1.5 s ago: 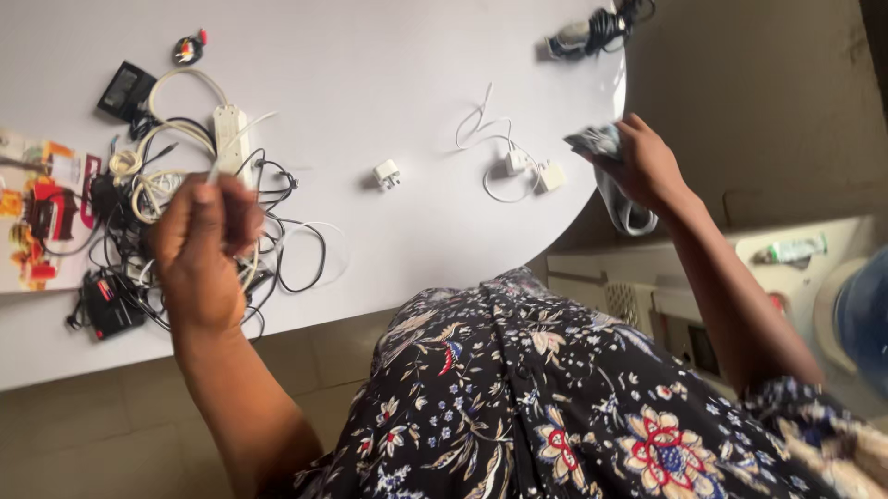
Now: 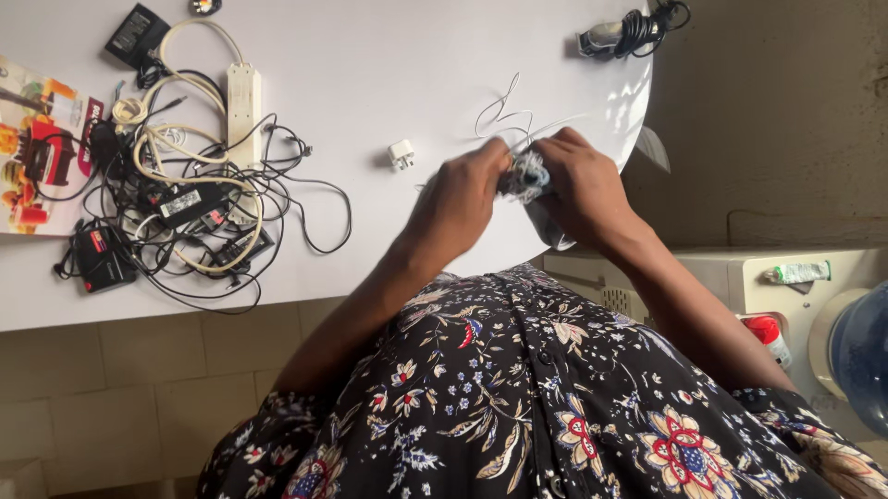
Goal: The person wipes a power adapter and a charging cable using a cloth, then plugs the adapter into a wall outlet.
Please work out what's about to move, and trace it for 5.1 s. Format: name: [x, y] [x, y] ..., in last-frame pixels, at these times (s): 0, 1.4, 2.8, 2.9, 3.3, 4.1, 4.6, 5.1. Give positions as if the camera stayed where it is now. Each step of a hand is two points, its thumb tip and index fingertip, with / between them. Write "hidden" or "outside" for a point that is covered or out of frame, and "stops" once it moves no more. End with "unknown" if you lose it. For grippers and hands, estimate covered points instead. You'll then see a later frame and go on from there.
grey-blue cloth: [534, 194] [415, 212] stops
white three-pin power adapter: [401, 154] [409, 157] [483, 186] [494, 196] [553, 156] [572, 148] [572, 120] [572, 93]
white charging cable: [541, 132] [588, 174] [566, 123] [563, 119] [598, 152] [614, 135] [635, 95] [680, 96]
left hand: [500, 166]/[503, 167] [414, 164]/[416, 150] [483, 139]/[497, 157] [510, 145]/[529, 154] [582, 99]/[599, 127] [601, 98]/[628, 87] [624, 149]/[622, 144] [566, 113]/[579, 58]
right hand: [538, 193]/[536, 165] [593, 184]/[561, 192] [594, 153]/[566, 137] [596, 157]/[565, 140] [620, 166]/[599, 151] [659, 114]/[637, 127] [658, 59]/[636, 70] [771, 44]/[736, 44]

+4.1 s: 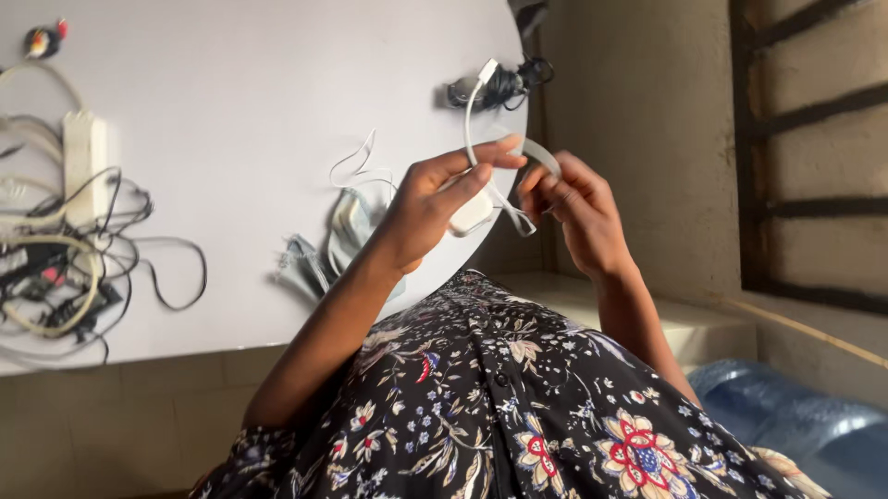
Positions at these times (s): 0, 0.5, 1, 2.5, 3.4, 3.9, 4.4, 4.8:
white three-pin power adapter: [470, 211] [469, 184] [468, 159] [463, 199] [409, 224] [447, 168] [587, 308] [731, 349]
white charging cable: [506, 201] [523, 163] [559, 169] [495, 200] [471, 284] [368, 256] [424, 334] [563, 312]
left hand: [485, 171]/[512, 160] [516, 214]/[517, 207] [457, 183]/[470, 128] [470, 209]/[488, 166] [393, 268]/[375, 205] [242, 262]/[242, 230] [266, 208]/[264, 166] [443, 265]/[444, 243]
right hand: [547, 180]/[530, 190] [539, 134]/[522, 142] [629, 129]/[602, 125] [504, 200]/[515, 201] [425, 234]/[402, 188] [460, 177]/[455, 155] [620, 337]/[586, 293] [718, 378]/[766, 333]

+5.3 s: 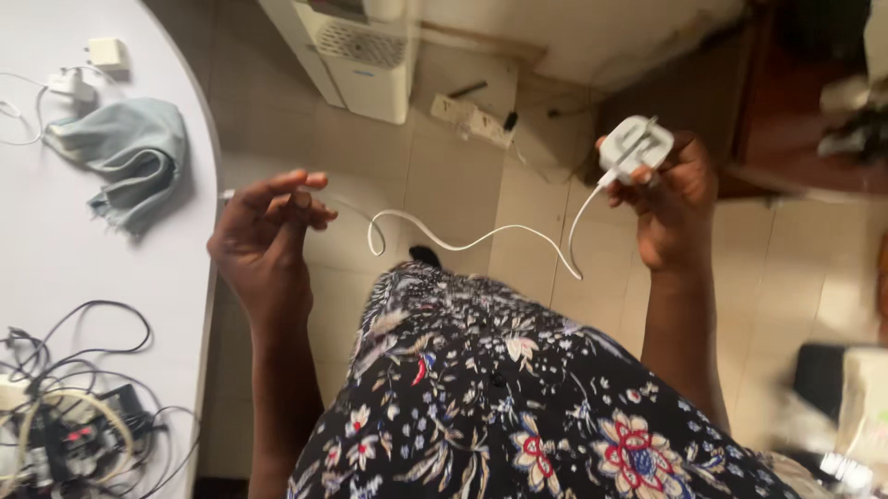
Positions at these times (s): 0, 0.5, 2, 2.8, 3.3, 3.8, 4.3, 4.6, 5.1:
white three-pin power adapter: [635, 148] [616, 117] [574, 327] [446, 385] [454, 203] [381, 206] [380, 218] [380, 219] [388, 228]
white charging cable: [465, 245] [472, 167] [430, 361] [369, 444] [396, 211] [410, 271] [423, 248] [427, 236] [436, 242]
left hand: [304, 192]/[298, 177] [388, 160]/[390, 148] [290, 362]/[286, 355] [273, 395]/[275, 388] [355, 325]/[356, 310] [430, 302]/[438, 298] [410, 287]/[419, 285] [397, 276]/[405, 273] [406, 278]/[412, 276]
right hand: [639, 166]/[647, 138] [612, 152]/[650, 108] [572, 337]/[591, 268] [476, 382]/[492, 343] [477, 210]/[508, 194] [400, 219]/[396, 204] [396, 233]/[390, 218] [404, 232]/[391, 220] [406, 239]/[398, 234]

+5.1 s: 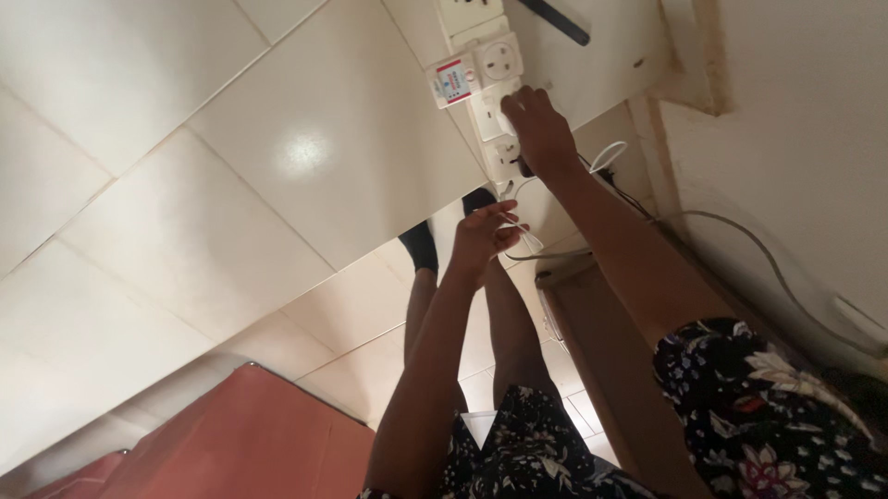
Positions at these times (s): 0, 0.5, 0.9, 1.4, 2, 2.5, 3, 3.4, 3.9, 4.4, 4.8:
white three-pin power adapter: [508, 114] [472, 125] [475, 128] [416, 90] [416, 90] [416, 90] [416, 90] [416, 90] hidden hidden hidden
white charging cable: [590, 169] [556, 174] [562, 180] [524, 191] [518, 117] [503, 63] [491, 116] [547, 205] outside hidden hidden
left hand: [503, 216]/[512, 207] [470, 214]/[481, 208] [474, 207]/[485, 198] [424, 173]/[430, 163] [458, 195]/[470, 194] [423, 170]/[433, 170] [415, 166]/[424, 161] [455, 210]/[452, 196] outside outside outside
right hand: [519, 120]/[506, 103] [488, 133]/[471, 113] [479, 130]/[471, 110] [536, 200]/[537, 174] [482, 184]/[471, 178] [602, 127]/[598, 109] [508, 159]/[503, 140] [480, 225]/[471, 206] outside/[527, 497] outside outside

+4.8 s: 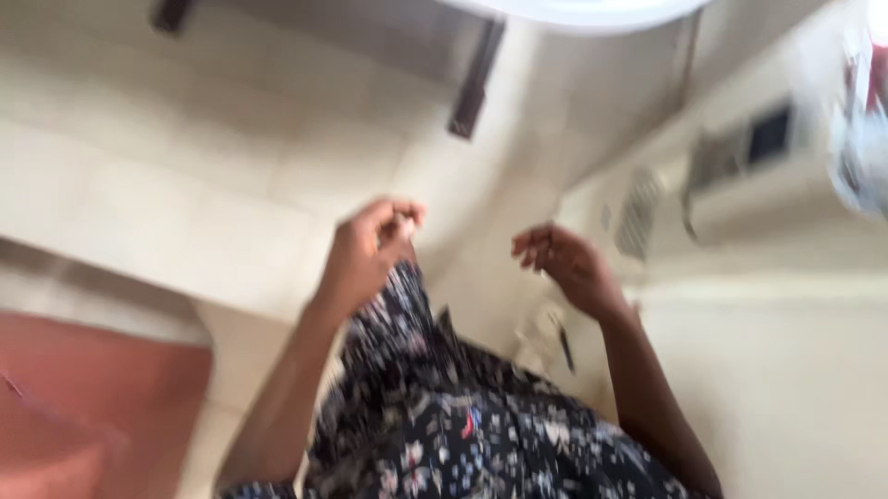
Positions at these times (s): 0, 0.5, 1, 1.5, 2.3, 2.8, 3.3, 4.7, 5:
white three-pin power adapter: hidden [542, 28] [542, 28] [542, 28] [480, 59] [417, 99] [332, 62] [384, 74] [20, 20]
thin white charging cable: hidden hidden outside outside [527, 100] [458, 141] [508, 68] [440, 133] [472, 38]
left hand: [409, 234]/[421, 215] [216, 204]/[230, 190] [273, 168]/[288, 153] [414, 104]/[425, 82] [456, 105]/[440, 14] [407, 137]/[420, 55] [333, 98]/[323, 30] [396, 123]/[369, 20] [55, 4]/outside
right hand: [533, 257]/[522, 246] [310, 185]/[299, 174] [522, 162]/[520, 145] [600, 39]/[594, 12] [513, 42]/[492, 23] [426, 125]/[438, 61] [561, 71]/[570, 56] [420, 108]/[414, 118] [514, 86]/[505, 81]

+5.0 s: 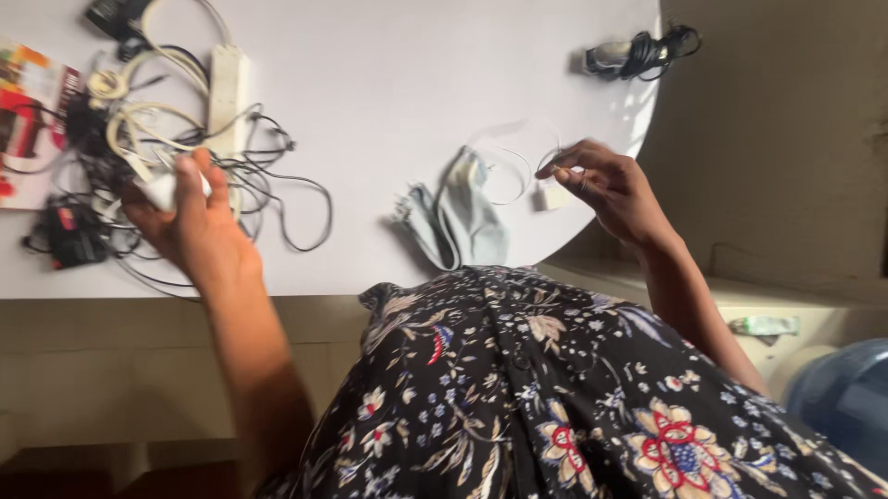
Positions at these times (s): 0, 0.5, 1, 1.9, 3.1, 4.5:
grey-blue cloth: [455, 219] [467, 233] [470, 228] [545, 191] [476, 163] [469, 195]
white three-pin power adapter: [172, 187] [403, 230] [398, 168] [434, 145] hidden hidden
thin white charging cable: [513, 152] [544, 126] stops
left hand: [202, 172]/[159, 173] [405, 245]/[401, 207] [401, 178]/[387, 146] [381, 145]/[411, 121] [489, 164]/[491, 125] [464, 199]/[450, 160]
right hand: [558, 177]/[549, 176] [460, 208]/[453, 182] [501, 214]/[488, 200] [603, 188]/[612, 159] [473, 157]/[485, 93] [469, 148]/[455, 126]

